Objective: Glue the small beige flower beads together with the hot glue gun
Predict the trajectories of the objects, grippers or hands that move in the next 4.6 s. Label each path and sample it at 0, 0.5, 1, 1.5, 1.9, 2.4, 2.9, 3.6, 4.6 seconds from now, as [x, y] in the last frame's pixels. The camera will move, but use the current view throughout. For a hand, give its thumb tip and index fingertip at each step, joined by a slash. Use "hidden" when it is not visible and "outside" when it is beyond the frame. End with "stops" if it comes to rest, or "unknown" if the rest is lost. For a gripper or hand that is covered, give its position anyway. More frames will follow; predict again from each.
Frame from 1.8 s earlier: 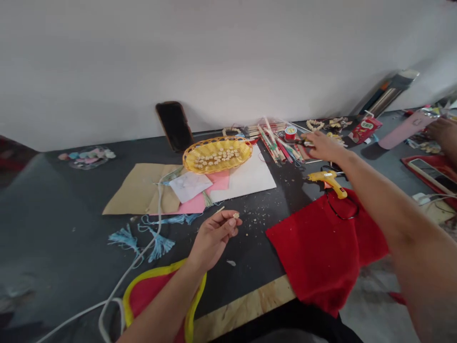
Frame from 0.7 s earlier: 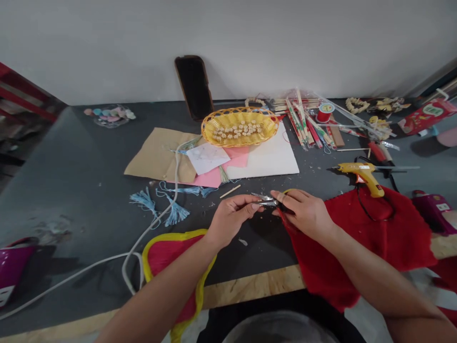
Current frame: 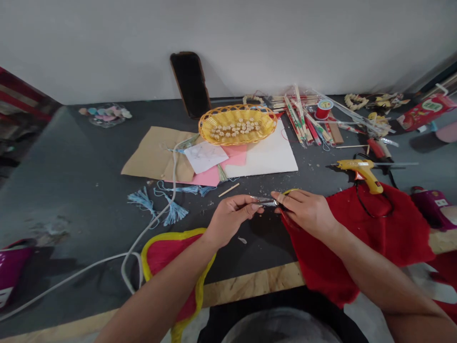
small beige flower bead: [257, 203] [256, 204] [257, 200] [262, 195] [259, 198] [265, 202] [263, 208] [262, 208] [267, 218]
yellow-handled scissors and red-handled pliers: [276, 203] [277, 204] [284, 200] [292, 185] [303, 176] [308, 176] stops
left hand: [261, 205]/[261, 205] [263, 207]/[263, 210] [258, 203]/[260, 199] [254, 200]/[257, 196] [254, 200]/[255, 196] [259, 208]/[261, 197] [263, 210]/[260, 190] [265, 213]/[262, 206] [267, 219]/[270, 204]
right hand: [278, 207]/[272, 194] [278, 208]/[271, 196] [275, 211]/[274, 188] [290, 192]/[288, 173] [303, 181]/[305, 169] [265, 204]/[263, 202] [266, 210]/[258, 205] [265, 210]/[264, 211] [277, 201]/[276, 208]

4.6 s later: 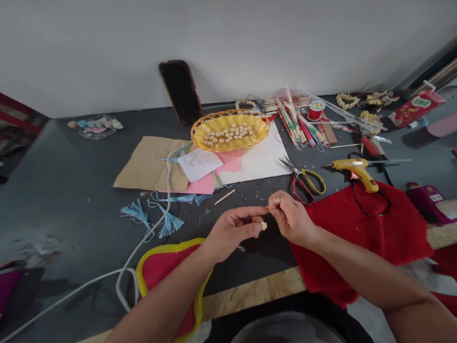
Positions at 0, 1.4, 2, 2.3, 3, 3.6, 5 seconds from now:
small beige flower bead: [264, 226] [257, 211] [261, 215] [262, 216] [260, 216] [256, 211] hidden
left hand: [263, 227]/[267, 210] [257, 214]/[257, 206] [261, 219]/[260, 216] [262, 221]/[262, 219] [261, 217]/[261, 215] [258, 217]/[256, 209] [238, 208]/[246, 205]
right hand: [273, 207]/[273, 214] [265, 213]/[262, 212] [266, 215]/[264, 220] [269, 213]/[269, 223] [269, 214]/[270, 220] [275, 209]/[270, 211] [254, 123]/[256, 128]

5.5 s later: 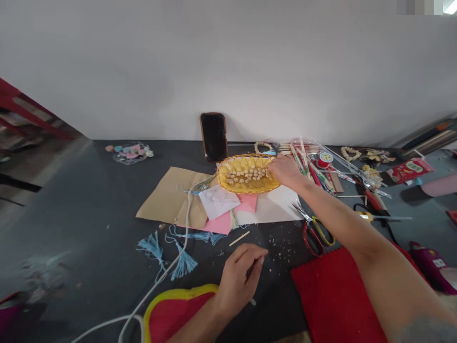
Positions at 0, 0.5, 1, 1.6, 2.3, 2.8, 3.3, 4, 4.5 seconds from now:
left hand: [260, 258]/[268, 256] [265, 264]/[264, 264] [249, 248]/[248, 251] [238, 248]/[237, 248] [217, 268]/[226, 257] [227, 267]/[232, 250] [253, 316]/[252, 295] [255, 321]/[254, 318] [273, 292]/[275, 297]
right hand: [272, 170]/[271, 173] [297, 186]/[294, 183] [300, 248]/[289, 242] [294, 272]/[274, 258] [276, 290]/[264, 273] [296, 280]/[279, 263] [293, 297]/[284, 287] [290, 334]/[287, 323] [286, 307]/[284, 302]

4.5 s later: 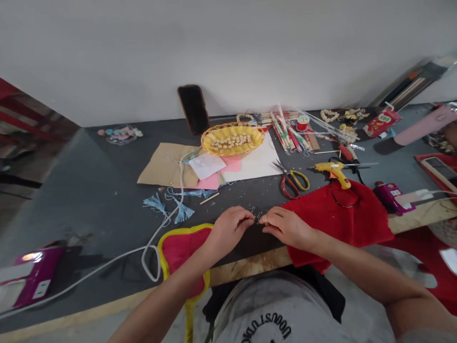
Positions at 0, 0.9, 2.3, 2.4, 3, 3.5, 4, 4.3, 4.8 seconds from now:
yellow-handled scissors and red-handled pliers: [291, 179] [291, 179] [291, 179] [291, 179] [291, 179] [291, 179] [291, 179] [291, 179] [297, 167]
left hand: [250, 220]/[253, 224] [227, 202]/[233, 193] [240, 253]/[242, 229] [245, 253]/[246, 227] [229, 238]/[233, 224] [235, 235]/[239, 224] [238, 222]/[244, 207] [244, 211]/[250, 192] [248, 212]/[256, 197]
right hand: [261, 229]/[260, 226] [291, 155]/[285, 155] [269, 215]/[249, 208] [270, 215]/[252, 206] [253, 238]/[253, 221] [250, 226]/[251, 225] [300, 157]/[296, 157] [304, 160]/[303, 159] [300, 170]/[299, 164]

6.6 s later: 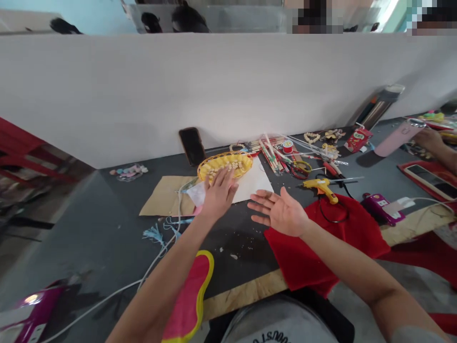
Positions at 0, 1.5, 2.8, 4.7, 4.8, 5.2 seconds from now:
left hand: [242, 185]/[241, 172] [213, 280]/[212, 246] [188, 204]/[199, 195] unknown
right hand: [267, 197]/[252, 194] [236, 245]/[231, 234] [269, 203]/[266, 202] [262, 204]/[262, 203] stops

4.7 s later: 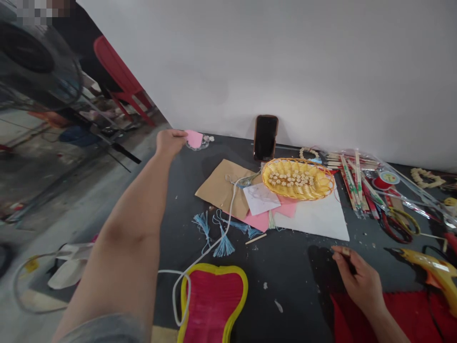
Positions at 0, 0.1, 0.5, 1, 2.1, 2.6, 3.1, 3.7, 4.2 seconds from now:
white paper square: [261, 198] [261, 198] [261, 198] [261, 198] [265, 200] [265, 202] [307, 263] [317, 272] [313, 265]
small pink paper piece: hidden [195, 140] [192, 137] [205, 144] stops
right hand: [337, 255]/[334, 250] [337, 256]/[334, 250] [337, 255]/[332, 251] [338, 255]/[334, 249] [347, 256]/[356, 276] [345, 258]/[356, 277] [345, 273]/[339, 249] [332, 267]/[327, 256] [334, 222]/[329, 211]

